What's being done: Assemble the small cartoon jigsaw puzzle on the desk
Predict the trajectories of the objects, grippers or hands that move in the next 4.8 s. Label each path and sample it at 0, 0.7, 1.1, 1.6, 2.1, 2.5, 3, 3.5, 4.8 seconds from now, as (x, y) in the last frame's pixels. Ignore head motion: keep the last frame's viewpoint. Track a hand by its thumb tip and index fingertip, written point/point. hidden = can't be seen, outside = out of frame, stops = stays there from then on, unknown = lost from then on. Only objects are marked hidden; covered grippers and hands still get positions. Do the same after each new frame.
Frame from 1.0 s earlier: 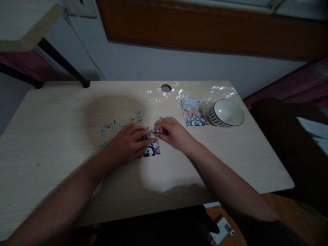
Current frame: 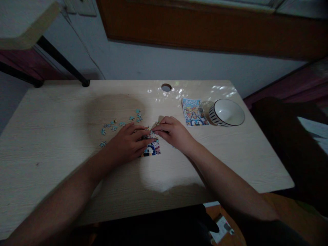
small blue multicoloured jigsaw piece: hidden (167, 132) (166, 133) (163, 133) (162, 133) (161, 133) (159, 133) (158, 133) (156, 133)
right hand: (155, 132)/(152, 132) (169, 119)/(163, 119) (169, 133)/(165, 131) (166, 131)/(161, 135) (166, 132)/(163, 132) (164, 131)/(162, 131) (161, 133)/(160, 133) (162, 133)/(161, 133) (158, 133)/(158, 133)

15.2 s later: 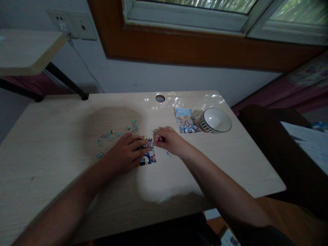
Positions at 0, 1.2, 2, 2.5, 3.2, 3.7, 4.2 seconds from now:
right hand: (154, 143)/(156, 143) (155, 143)/(156, 144) (155, 143)/(156, 143) (154, 143)/(156, 143) (152, 143)/(152, 145) (153, 136)/(153, 140) (152, 135)/(152, 136)

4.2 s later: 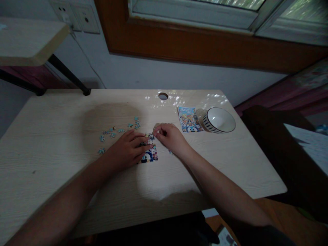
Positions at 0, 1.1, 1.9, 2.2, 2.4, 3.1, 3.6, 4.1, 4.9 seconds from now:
left hand: (145, 153)/(153, 147) (144, 153)/(153, 147) (144, 153)/(153, 148) (144, 153)/(153, 148) (144, 153)/(152, 147) (140, 148)/(148, 143) stops
right hand: (154, 133)/(154, 134) (155, 140)/(155, 134) stops

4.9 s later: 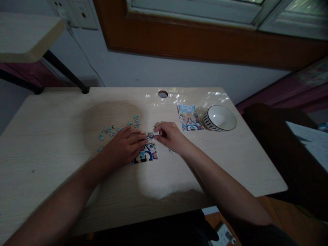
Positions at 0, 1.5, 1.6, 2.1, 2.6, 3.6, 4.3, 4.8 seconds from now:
left hand: (141, 147)/(149, 142) (138, 144)/(147, 140) (137, 142)/(145, 138) (129, 136)/(138, 131) (132, 137)/(138, 133) (128, 132)/(134, 128) (72, 115)/(74, 108) (91, 115)/(97, 112)
right hand: (156, 136)/(155, 133) (165, 126)/(162, 125) (166, 124)/(163, 124) (177, 116)/(174, 116) (173, 141)/(170, 142) (173, 153)/(169, 149) (175, 151)/(172, 148) (166, 142)/(161, 133)

